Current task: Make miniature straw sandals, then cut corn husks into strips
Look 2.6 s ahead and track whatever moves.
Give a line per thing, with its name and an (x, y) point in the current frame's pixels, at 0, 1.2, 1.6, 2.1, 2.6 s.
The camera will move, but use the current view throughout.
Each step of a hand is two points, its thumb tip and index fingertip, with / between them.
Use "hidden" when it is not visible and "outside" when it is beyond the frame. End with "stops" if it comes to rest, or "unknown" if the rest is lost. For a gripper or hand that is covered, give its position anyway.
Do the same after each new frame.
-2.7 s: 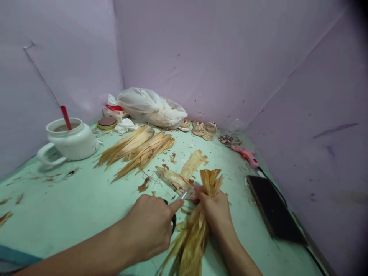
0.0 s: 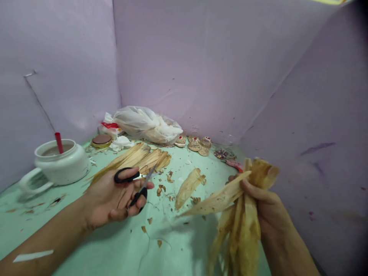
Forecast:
black-handled scissors: (140, 185) (190, 176) (158, 168) (161, 182) (171, 195)
bundle of dried corn husks: (247, 215) (254, 227) (270, 231) (236, 234) (206, 235)
pale corn husk piece: (189, 187) (191, 186) (166, 179) (173, 186) (185, 206)
left hand: (140, 168)/(151, 186) (184, 183)/(186, 175) (166, 179)/(162, 165) (173, 193)/(167, 176) (186, 206)/(174, 187)
right hand: (239, 181)/(236, 179) (234, 187)/(230, 181) (251, 191)/(259, 200) (214, 191)/(210, 186) (193, 195)/(195, 194)

